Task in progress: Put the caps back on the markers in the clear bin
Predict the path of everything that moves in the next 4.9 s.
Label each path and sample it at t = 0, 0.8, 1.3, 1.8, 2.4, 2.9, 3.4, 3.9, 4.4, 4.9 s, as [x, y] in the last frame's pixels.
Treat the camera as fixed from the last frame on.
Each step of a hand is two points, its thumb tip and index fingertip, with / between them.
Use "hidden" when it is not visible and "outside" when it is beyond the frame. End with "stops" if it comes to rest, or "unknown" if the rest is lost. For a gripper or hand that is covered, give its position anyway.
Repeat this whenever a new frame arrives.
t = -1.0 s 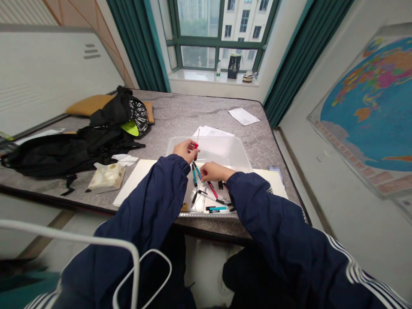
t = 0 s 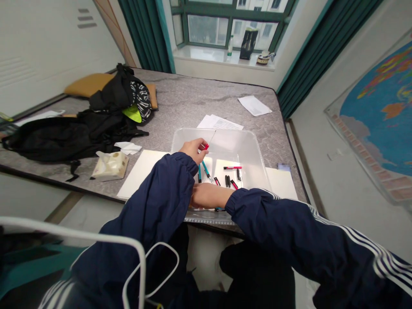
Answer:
small clear pen cap: hidden [223, 135] [220, 139] [215, 147] [214, 146] [214, 145] [213, 146] [213, 147] [214, 150] [214, 150]
left hand: [207, 153]/[207, 149] [205, 156]/[207, 152] [205, 156]/[206, 152] [212, 149]/[209, 146] stops
right hand: [197, 204]/[199, 206] [225, 135]/[220, 134] [222, 140]/[218, 138] [215, 148]/[214, 147] [216, 146]/[214, 145] [215, 147]/[214, 146] [214, 148]/[214, 148] [213, 149]/[212, 149] [213, 150]/[215, 150] [213, 152]/[215, 150]

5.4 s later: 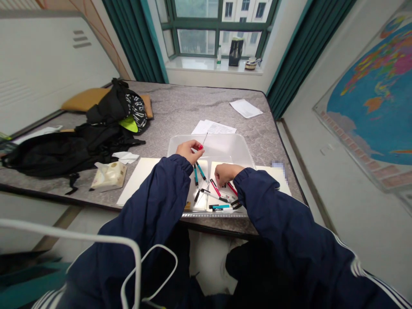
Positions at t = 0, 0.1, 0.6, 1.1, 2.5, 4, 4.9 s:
red pen piece with thin ink refill: [200, 148] [201, 149] [201, 154] [200, 152] [207, 159] stops
left hand: [204, 152]/[202, 150] [203, 154]/[201, 152] [201, 158]/[201, 157] [200, 157]/[200, 155] [208, 164]/[208, 162] stops
right hand: [222, 189]/[221, 185] [223, 194]/[222, 187] [228, 198]/[225, 194] [227, 200]/[224, 193] [220, 149]/[222, 148] [218, 150]/[221, 148] [212, 154]/[214, 154]

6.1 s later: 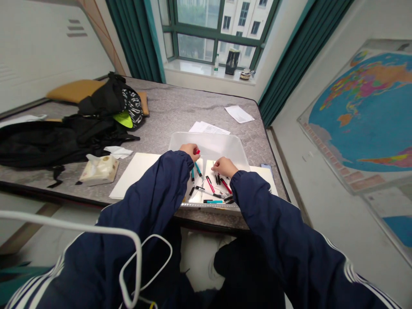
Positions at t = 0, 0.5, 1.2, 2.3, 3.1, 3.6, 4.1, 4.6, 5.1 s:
red pen piece with thin ink refill: [198, 152] [199, 152] [198, 151] [205, 156] [204, 153] [203, 153] [205, 154] [204, 160] [202, 159]
clear pen barrel with black grip: [192, 191] [192, 191] [192, 192] [215, 139] [211, 144] [208, 150] [209, 149] [210, 158] [208, 157]
left hand: [198, 156]/[198, 155] [200, 156]/[199, 154] [198, 155]/[198, 154] [207, 161]/[207, 159] [208, 157]/[206, 156] [205, 159]/[205, 158] [206, 159]/[205, 157] [204, 165]/[205, 164] [203, 163]/[203, 162]
right hand: [213, 169]/[215, 171] [203, 173]/[205, 172] [196, 189]/[194, 189] [211, 145]/[214, 144] [207, 152]/[208, 147] [209, 148]/[210, 147] [209, 148]/[210, 143] [208, 151]/[216, 162] [209, 152]/[214, 160]

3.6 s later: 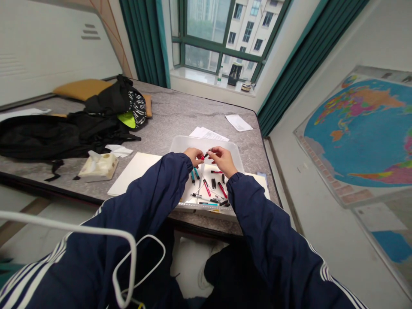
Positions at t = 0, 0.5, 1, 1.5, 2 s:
clear pen barrel with black grip: [207, 154] [208, 153] [208, 162] stops
right hand: [208, 152]/[209, 152] [208, 152]/[209, 148] [207, 155]/[214, 166] [208, 156]/[212, 164] [207, 156]/[211, 161]

